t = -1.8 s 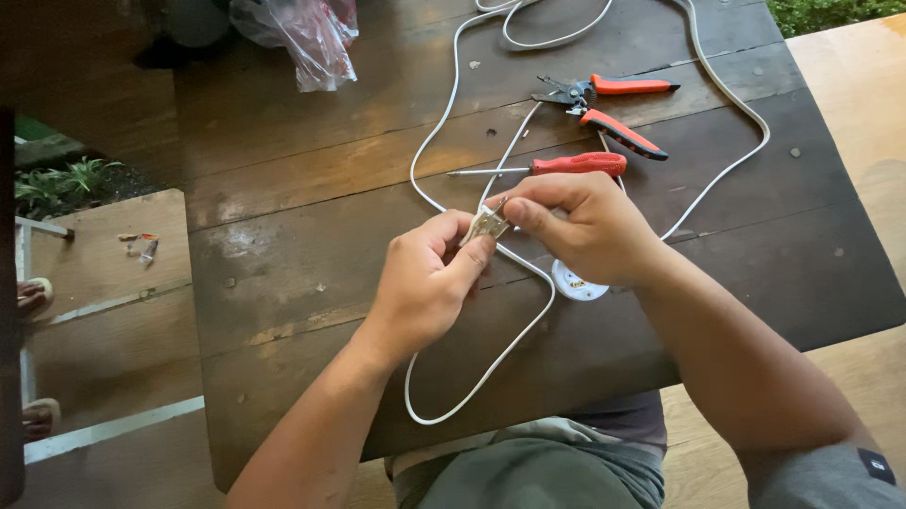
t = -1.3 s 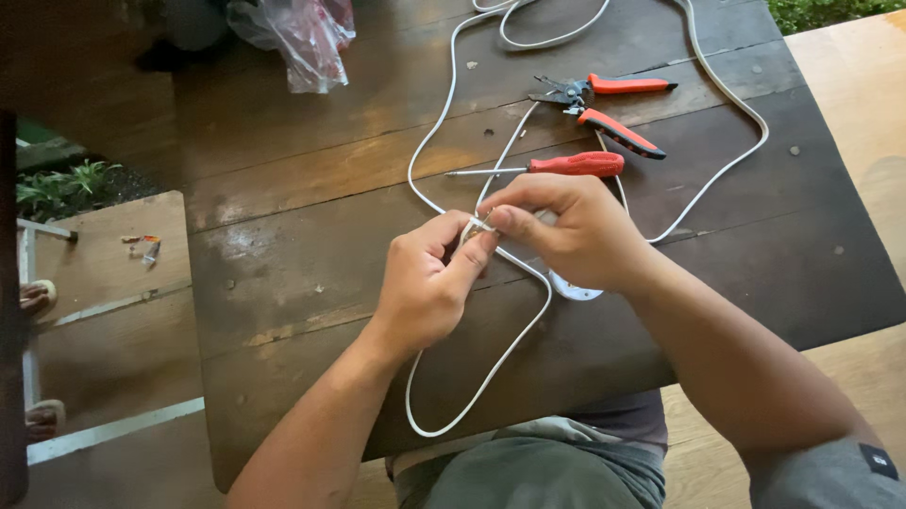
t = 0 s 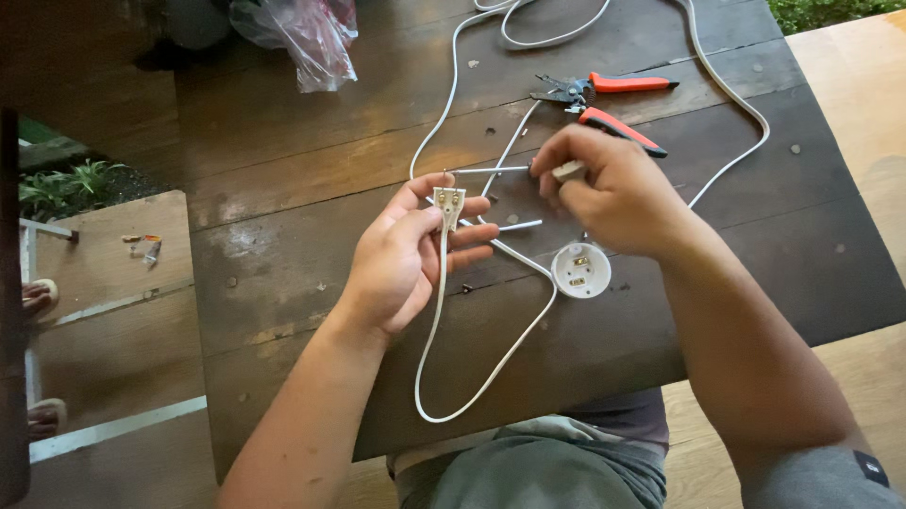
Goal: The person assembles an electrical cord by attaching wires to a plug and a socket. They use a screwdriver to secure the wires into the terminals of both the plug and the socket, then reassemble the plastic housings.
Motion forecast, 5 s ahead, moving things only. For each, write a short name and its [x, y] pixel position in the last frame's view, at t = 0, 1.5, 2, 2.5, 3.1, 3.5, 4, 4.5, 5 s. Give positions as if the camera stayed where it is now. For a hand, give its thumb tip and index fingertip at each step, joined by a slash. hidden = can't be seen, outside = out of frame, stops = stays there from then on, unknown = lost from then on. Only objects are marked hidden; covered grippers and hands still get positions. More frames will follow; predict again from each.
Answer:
white two-prong plug body: [449, 205] [360, 165] [359, 161] [353, 161] [353, 164] [351, 166] [351, 163] [345, 170] [348, 170]
red-handled screwdriver: [521, 170] [504, 216] [489, 219] [476, 233] [481, 230] [483, 234] [477, 236] [467, 248] [468, 244]
long white electrical cord: [552, 283] [549, 295] [541, 305] [525, 313] [541, 299] [526, 312] [513, 320] [512, 320] [532, 312]
left hand: [430, 209]/[449, 180] [371, 171]/[361, 134] [368, 169]/[354, 128] [359, 166]/[359, 131] [365, 169]/[362, 131] [365, 172]/[364, 135] [360, 169]/[359, 134] [348, 176]/[357, 143] [354, 177]/[361, 145]
right hand: [564, 186]/[539, 173] [519, 236]/[505, 198] [508, 239]/[491, 204] [500, 255]/[486, 220] [504, 249]/[486, 221] [504, 258]/[490, 219] [498, 262]/[486, 217] [493, 269]/[479, 236] [488, 256]/[468, 246]

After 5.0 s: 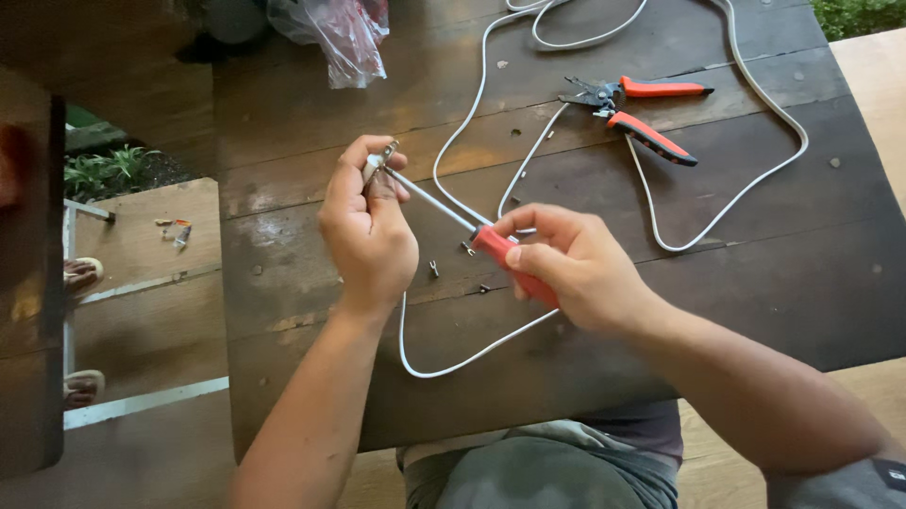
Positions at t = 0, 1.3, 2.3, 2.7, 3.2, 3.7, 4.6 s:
white two-prong plug body: [375, 165] [482, 200] [501, 221] [502, 232] [498, 224] [433, 185] [367, 186]
white plug cover: hidden [542, 202] [571, 218] [562, 225] [556, 225] hidden hidden
red-handled screwdriver: [490, 242] [531, 176] [531, 176] [531, 176] [531, 176] [539, 181] [488, 224]
long white electrical cord: [552, 312] [571, 283] [578, 290] [575, 290] [569, 293] [573, 283] [544, 315]
left hand: [381, 172]/[389, 141] [479, 199]/[501, 197] [508, 234]/[511, 197] [515, 247]/[514, 181] [504, 242]/[499, 209] [439, 194]/[460, 164] [326, 150]/[383, 171]
right hand: [510, 254]/[490, 243] [554, 186]/[556, 164] [519, 228]/[515, 204] [515, 234]/[507, 221] [507, 229]/[512, 209] [562, 206]/[567, 190] [507, 251]/[511, 216]

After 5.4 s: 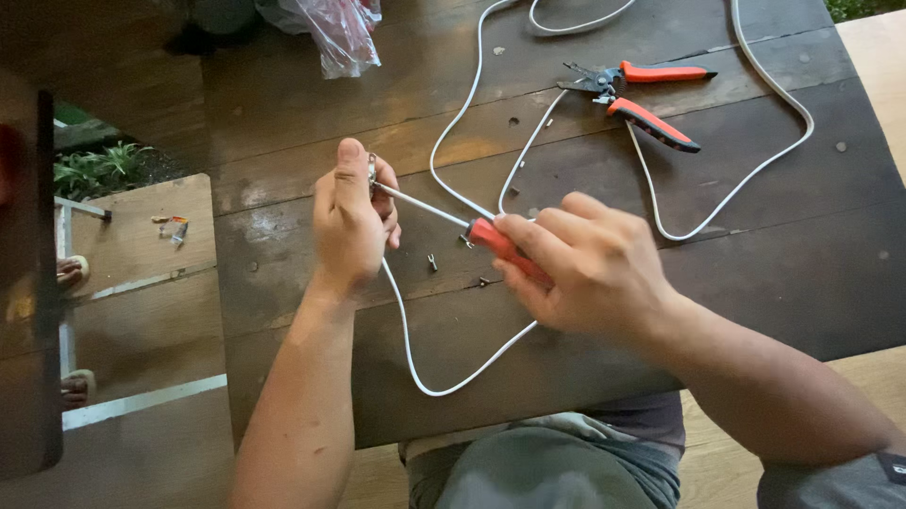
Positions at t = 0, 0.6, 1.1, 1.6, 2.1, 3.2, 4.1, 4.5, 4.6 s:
white two-prong plug body: [371, 175] [372, 172] [378, 177] [364, 184] [367, 164] [473, 228] [487, 217] stops
red-handled screwdriver: [486, 235] [492, 238] [503, 228] [504, 237] [520, 204] [573, 148] stops
long white electrical cord: [531, 327] [522, 329] [534, 322] [533, 326] [573, 289] [554, 337] [560, 330] stops
left hand: [341, 142]/[390, 191] [345, 141]/[390, 191] [394, 196]/[408, 192] [381, 199]/[395, 196] [377, 176]/[396, 162] [447, 199]/[495, 196] [482, 231]/[520, 203] [483, 223]/[518, 201] [483, 222]/[518, 204]
right hand: [510, 261]/[504, 225] [508, 270]/[506, 226] [521, 261]/[517, 223] [522, 270]/[519, 230] [538, 228]/[540, 192] [481, 267]/[485, 254] [497, 257]/[496, 249] [492, 247]/[490, 235] [492, 247]/[491, 235]

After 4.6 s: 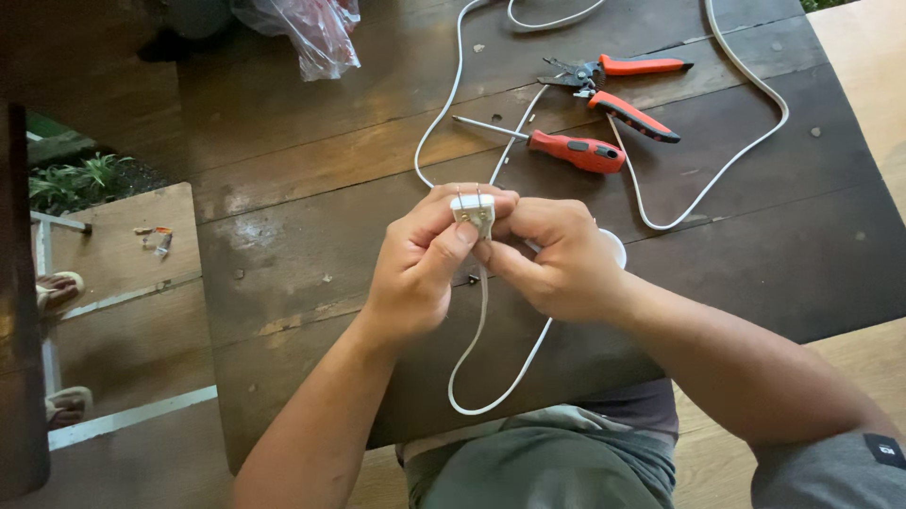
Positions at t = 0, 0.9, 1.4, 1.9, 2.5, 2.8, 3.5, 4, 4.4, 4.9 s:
white two-prong plug body: [473, 213] [418, 185] [374, 198] [371, 196] [386, 206] [385, 211] [381, 202] [450, 221] [462, 217] [485, 207]
white plug cover: hidden hidden hidden hidden hidden hidden hidden [533, 190] [501, 206] [497, 215]
red-handled screwdriver: [552, 144] [552, 139] [503, 228] [502, 221] [493, 233] [489, 237] [565, 161] [497, 161] stops
long white electrical cord: [549, 324] [568, 271] [564, 295] [561, 292] [540, 320] [535, 324] [579, 266] stops
left hand: [467, 222]/[502, 202] [392, 170]/[420, 164] [347, 151]/[392, 181] [349, 152]/[378, 194] [357, 151]/[384, 194] [360, 154]/[383, 199] [353, 153]/[391, 186] [420, 171]/[456, 196] [453, 198]/[454, 192] [475, 212]/[490, 174]
right hand: [478, 246]/[476, 234] [576, 173]/[585, 135] [527, 244]/[509, 214] [522, 241]/[502, 207] [504, 252]/[493, 229] [500, 259]/[496, 230] [566, 181]/[575, 161] [541, 203]/[536, 171] [519, 211]/[508, 184] [514, 217]/[509, 198]

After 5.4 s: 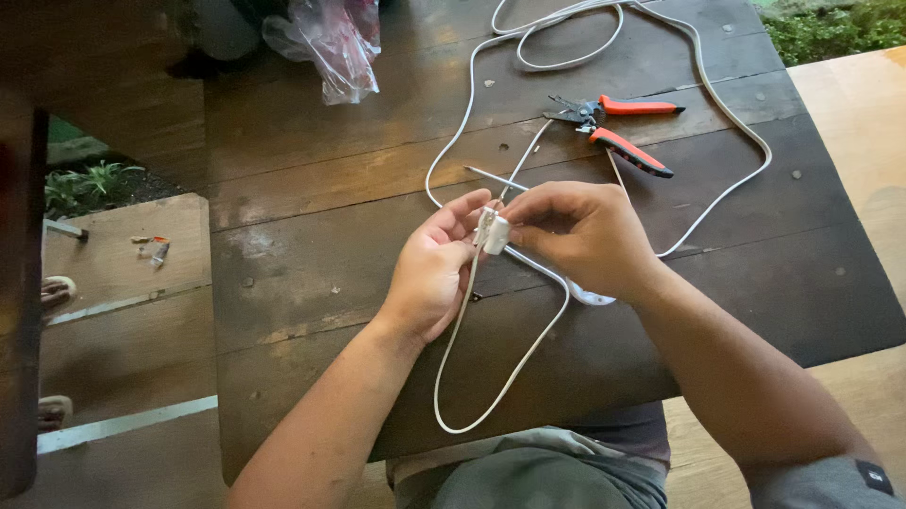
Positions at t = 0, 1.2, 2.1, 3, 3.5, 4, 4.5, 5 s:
white two-prong plug body: [483, 228] [508, 236] [524, 245] [538, 268] [541, 271] [537, 257] [543, 260] [552, 286]
white plug cover: [495, 235] [506, 227] [523, 238] [538, 263] [541, 266] [536, 253] [542, 255] [554, 280]
long white electrical cord: [566, 291] [572, 295] [568, 294] [556, 300] [547, 302] [554, 306] [559, 296] [544, 311]
left hand: [479, 235]/[488, 193] [495, 244]/[486, 212] [507, 263]/[499, 220] [535, 284]/[517, 272] [530, 295]/[521, 278] [499, 263]/[499, 250] [512, 274]/[511, 260] [527, 290]/[525, 284]
right hand: [510, 233]/[507, 219] [517, 251]/[518, 214] [528, 253]/[528, 220] [532, 260]/[535, 240] [527, 271]/[534, 252] [525, 267]/[523, 240] [540, 281]/[529, 257] [559, 305]/[547, 289]

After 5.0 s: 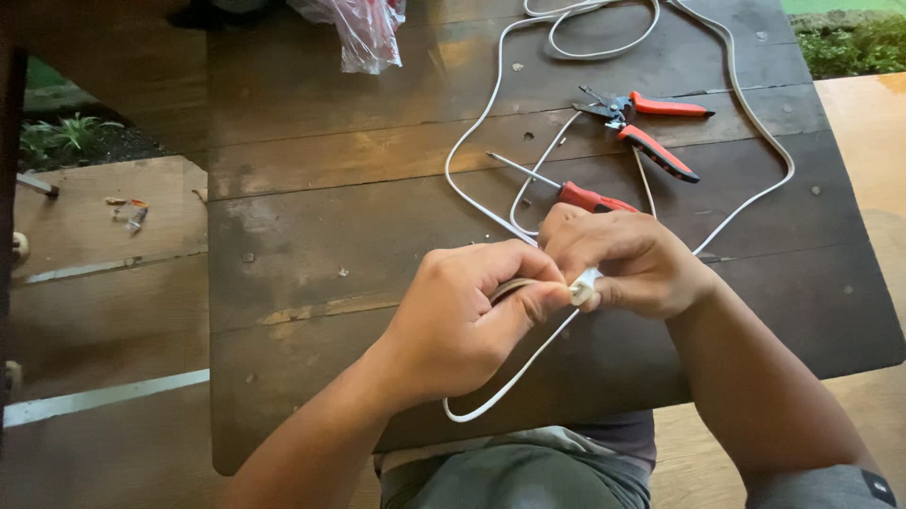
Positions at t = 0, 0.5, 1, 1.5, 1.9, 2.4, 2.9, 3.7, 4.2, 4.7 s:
white two-prong plug body: [582, 290] [580, 283] [579, 279] [575, 228] [535, 232] [509, 233] [293, 117] [443, 183] [272, 206] [223, 376]
white plug cover: [585, 284] [583, 278] [581, 273] [575, 224] [535, 229] [509, 230] [295, 120] [443, 186] [275, 206] [225, 375]
red-handled screwdriver: [576, 195] [576, 195] [576, 195] [576, 195] [576, 195] [576, 195] [576, 195] [623, 156] [723, 127] [607, 167]
long white electrical cord: [572, 315] [569, 312] [573, 306] [579, 287] [570, 298] [567, 314] [572, 297] [589, 302] [586, 294] [553, 286]
left hand: [560, 293]/[555, 285] [556, 293]/[555, 281] [557, 293]/[557, 282] [522, 255]/[522, 240] [506, 251]/[512, 220] [499, 251]/[501, 196] [307, 136]/[294, 86] [437, 193]/[441, 154] [265, 225]/[266, 195] [227, 397]/[204, 362]
right hand: [586, 310]/[571, 292] [586, 307]/[566, 293] [596, 297]/[566, 292] [559, 252]/[556, 241] [521, 249]/[523, 231] [520, 243]/[525, 211] [567, 184]/[578, 161] [630, 176]/[623, 160] [704, 136]/[711, 121] [612, 186]/[624, 170]

